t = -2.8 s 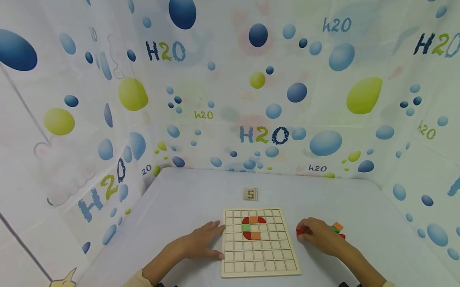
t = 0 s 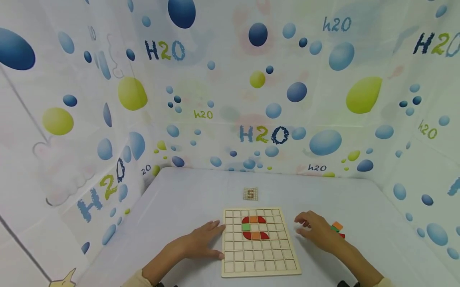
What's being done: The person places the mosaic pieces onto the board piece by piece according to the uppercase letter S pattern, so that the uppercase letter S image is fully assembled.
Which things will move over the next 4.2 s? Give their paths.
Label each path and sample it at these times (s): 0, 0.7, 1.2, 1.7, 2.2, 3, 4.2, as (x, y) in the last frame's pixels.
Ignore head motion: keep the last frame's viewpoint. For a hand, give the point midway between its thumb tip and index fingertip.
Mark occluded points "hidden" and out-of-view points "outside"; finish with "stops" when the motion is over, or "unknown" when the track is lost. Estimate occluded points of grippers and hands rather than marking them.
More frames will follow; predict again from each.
light green square mosaic piece: (330, 232) (330, 232) (324, 232) (323, 234) (319, 233) (281, 237) (265, 244)
right hand: (289, 228) (322, 232) (316, 232) (315, 234) (312, 233) (273, 238) (261, 248)

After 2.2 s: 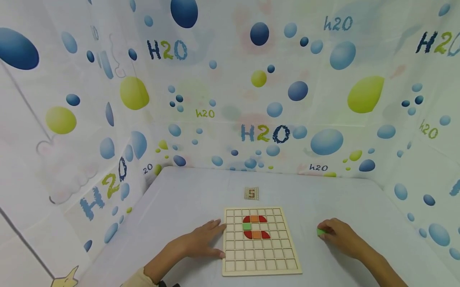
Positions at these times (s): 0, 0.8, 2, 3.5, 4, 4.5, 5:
light green square mosaic piece: (321, 233) (282, 236) (266, 243) stops
right hand: (313, 233) (274, 237) (261, 247) (324, 229) (328, 230) stops

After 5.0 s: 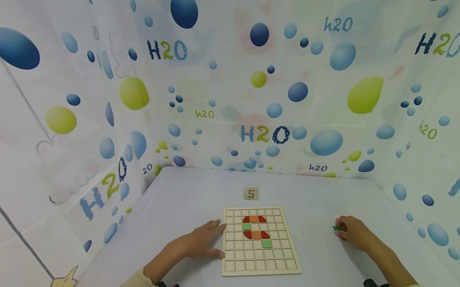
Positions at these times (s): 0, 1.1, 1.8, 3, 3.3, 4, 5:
dark green quarter-circle mosaic piece: (336, 228) (330, 236) (326, 233) (279, 246) (270, 252) stops
right hand: (330, 231) (323, 237) (318, 235) (271, 248) (263, 257) (264, 257) (295, 222)

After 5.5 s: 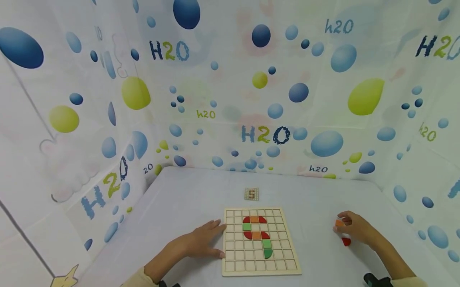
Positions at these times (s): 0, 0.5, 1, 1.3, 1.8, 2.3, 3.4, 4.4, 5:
orange square mosaic piece: (339, 224) (338, 225) (321, 226) (297, 230) (265, 245) (259, 254) stops
right hand: (330, 221) (330, 224) (313, 225) (290, 231) (258, 252) (252, 260) (259, 251) (335, 240) (331, 240)

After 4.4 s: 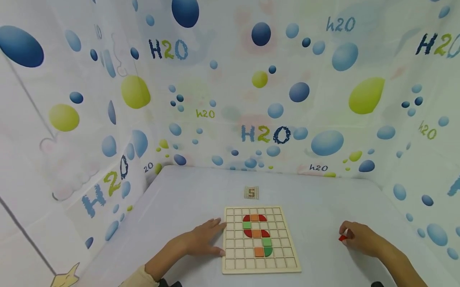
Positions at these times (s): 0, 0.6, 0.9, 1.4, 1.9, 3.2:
red quarter-circle mosaic piece: (343, 238) (338, 238) (337, 237) (331, 236) (302, 234) hidden
right hand: (334, 238) (331, 239) (329, 238) (324, 238) (294, 237) unknown

